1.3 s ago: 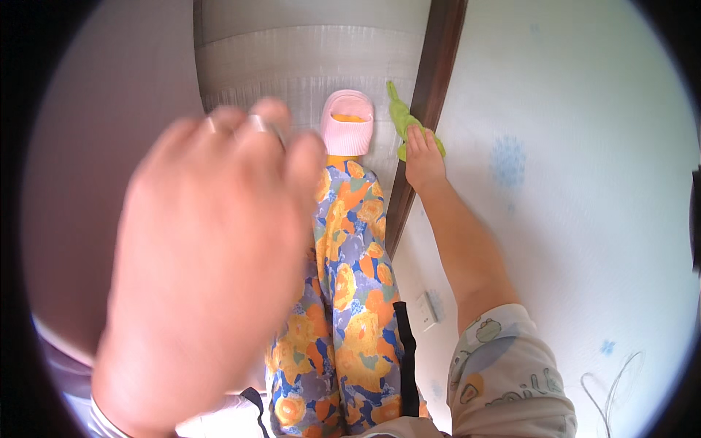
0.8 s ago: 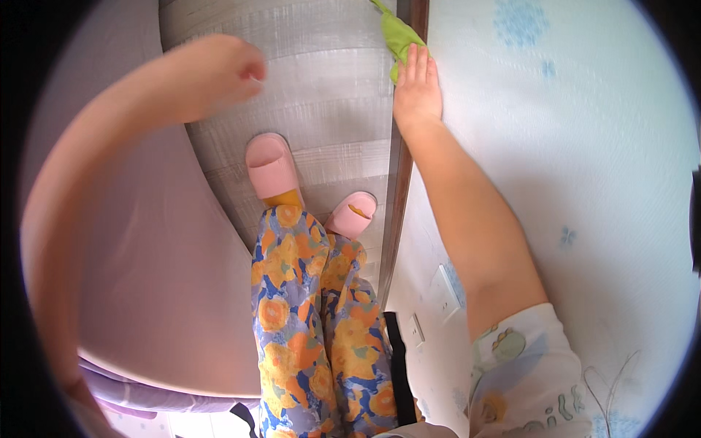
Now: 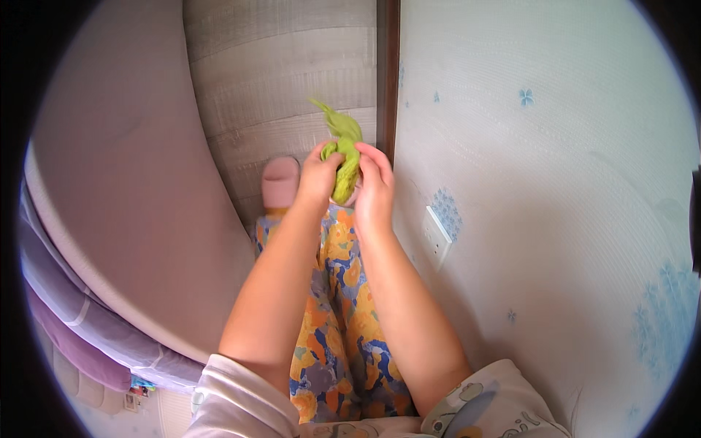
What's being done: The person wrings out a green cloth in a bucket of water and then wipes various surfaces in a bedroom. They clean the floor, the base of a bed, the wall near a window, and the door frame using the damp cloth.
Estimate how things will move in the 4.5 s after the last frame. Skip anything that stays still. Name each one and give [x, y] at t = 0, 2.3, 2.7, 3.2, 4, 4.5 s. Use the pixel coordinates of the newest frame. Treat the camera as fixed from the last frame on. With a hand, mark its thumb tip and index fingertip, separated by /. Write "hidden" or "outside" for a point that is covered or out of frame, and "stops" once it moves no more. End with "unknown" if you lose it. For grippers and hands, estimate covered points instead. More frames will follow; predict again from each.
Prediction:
green cloth: [344, 155] [391, 120] [392, 83] [387, 193] [479, 130] [465, 171]
left hand: [339, 152]/[337, 142] [408, 144]/[399, 123] [401, 87]/[395, 76] [395, 205]/[393, 193] [471, 172]/[485, 137] [444, 205]/[465, 178]
right hand: [364, 155]/[363, 142] [403, 302]/[395, 298] [415, 318]/[408, 315] [401, 306]/[395, 302] [386, 302]/[379, 293] [382, 307]/[376, 300]

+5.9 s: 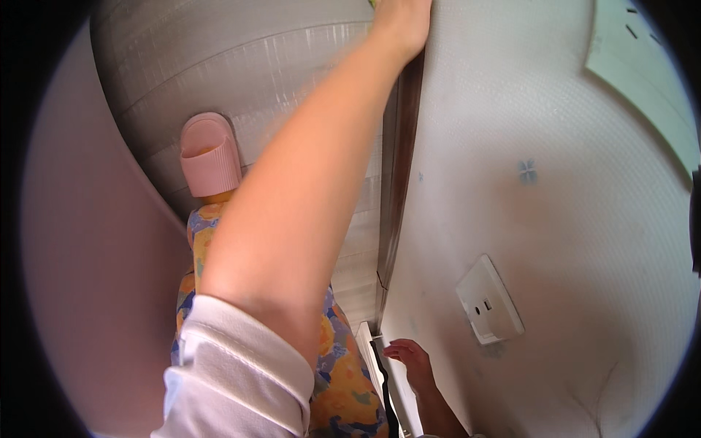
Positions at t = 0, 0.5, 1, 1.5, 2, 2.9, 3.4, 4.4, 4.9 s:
green cloth: [373, 3] [397, 191] [398, 168] [386, 306] [347, 420] outside outside [314, 348] [302, 118]
left hand: outside [407, 191]/[399, 175] [413, 197]/[406, 166] [368, 293]/[386, 273] [331, 434]/[346, 434] outside outside [314, 356]/[304, 331] [320, 83]/[343, 55]
right hand: [398, 351]/[393, 343] [388, 344]/[379, 339] [381, 341]/[373, 335] [399, 373]/[392, 362] outside/[358, 404] outside outside [354, 372]/[330, 344] [370, 344]/[363, 339]

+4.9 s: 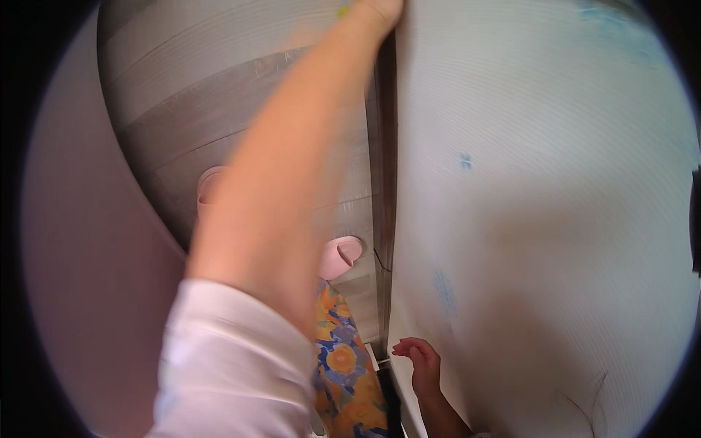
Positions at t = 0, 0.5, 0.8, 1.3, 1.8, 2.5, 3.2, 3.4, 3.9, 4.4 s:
green cloth: [344, 12] [382, 162] [356, 93] [390, 222] [441, 259] [411, 34] [388, 85] [403, 173] [388, 114] [395, 175]
left hand: outside [403, 176]/[398, 151] [398, 74]/[397, 57] [396, 221]/[395, 206] [432, 288]/[427, 242] [403, 270]/[407, 256] [402, 272]/[404, 263] [396, 267]/[398, 257] [392, 274]/[398, 265] [378, 277]/[382, 271]
right hand: [413, 345]/[402, 341] [414, 339]/[405, 335] [409, 346]/[402, 343] [408, 418]/[411, 404] [452, 327]/[453, 295] [414, 56]/[412, 40] [400, 109]/[397, 85] [410, 184]/[409, 164] [399, 140]/[391, 115] [409, 208]/[403, 184]

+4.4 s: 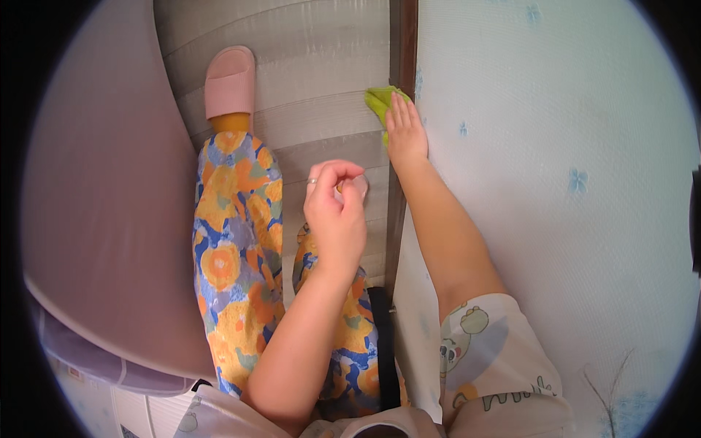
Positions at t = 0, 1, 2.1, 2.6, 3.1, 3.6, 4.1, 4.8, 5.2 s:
green cloth: [388, 106] [367, 63] [362, 78] [402, 167] [366, 227] [332, 235] [333, 252] [292, 194] [309, 148]
white door: hidden hidden [362, 340] [362, 340] [398, 333] [410, 330] [424, 361] [384, 328] [374, 317]
left hand: [353, 182]/[360, 175] [320, 221]/[325, 216] [329, 239]/[342, 232] [327, 225]/[334, 217] [356, 245]/[363, 225] [325, 236]/[329, 223] [333, 259]/[331, 240] [279, 185]/[280, 182] [308, 141]/[301, 132]
right hand: [391, 142]/[392, 118] [368, 78]/[374, 60] [375, 92]/[374, 66] [410, 186]/[409, 166] [388, 275]/[383, 239] [421, 333]/[438, 318] [428, 322]/[437, 311] [332, 334]/[339, 323] [320, 338]/[326, 327]

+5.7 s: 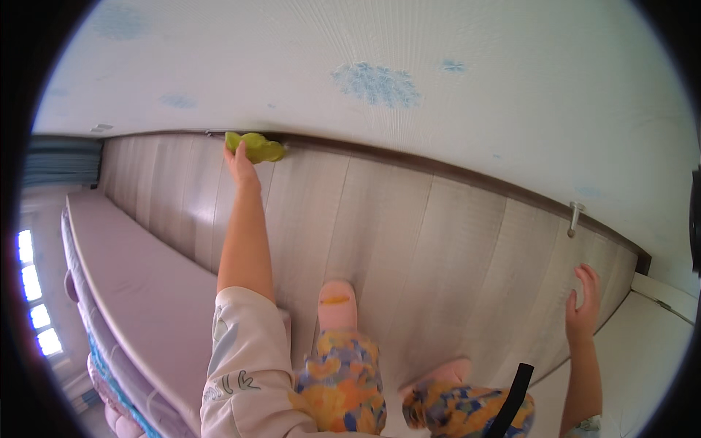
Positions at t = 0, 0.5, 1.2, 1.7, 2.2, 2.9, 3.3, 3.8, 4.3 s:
green cloth: [254, 147] [346, 163] [431, 168] [521, 188] [467, 181] [476, 176] [565, 207] [554, 191] [568, 203]
left hand: [240, 144]/[232, 142] [354, 162]/[351, 144] [420, 178]/[436, 167] [502, 192]/[517, 196] [456, 180]/[463, 179] [468, 181]/[476, 177] [553, 216]/[559, 209] [547, 193]/[550, 193] [559, 205]/[564, 204]
right hand: [578, 297]/[579, 272] [557, 273]/[552, 254] [568, 297]/[569, 284] [543, 300]/[547, 289] [535, 314]/[541, 302] [551, 323]/[558, 314] [542, 335]/[545, 327] [562, 320]/[566, 313] [577, 266]/[582, 259]

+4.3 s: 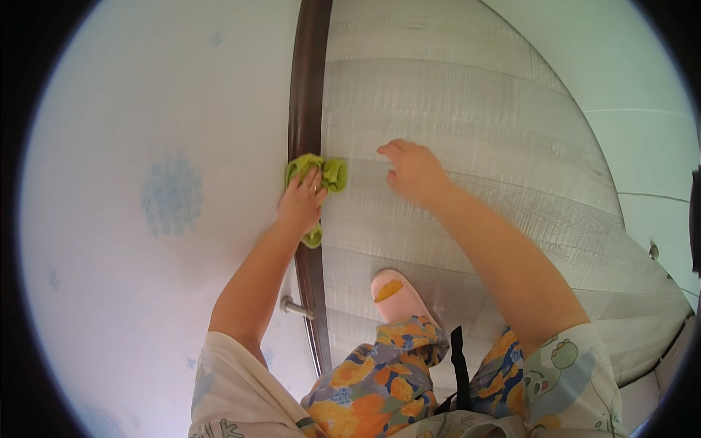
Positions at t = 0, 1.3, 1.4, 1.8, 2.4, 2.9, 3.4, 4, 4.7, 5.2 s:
green cloth: [315, 180] [319, 12] [319, 17] outside outside outside outside [346, 8] outside outside
left hand: [319, 206]/[320, 184] [321, 27]/[319, 21] [323, 25]/[324, 21] outside outside outside outside [348, 12]/[347, 13] outside outside
right hand: [395, 169]/[382, 154] [389, 89]/[391, 62] [391, 89]/[393, 61] unknown

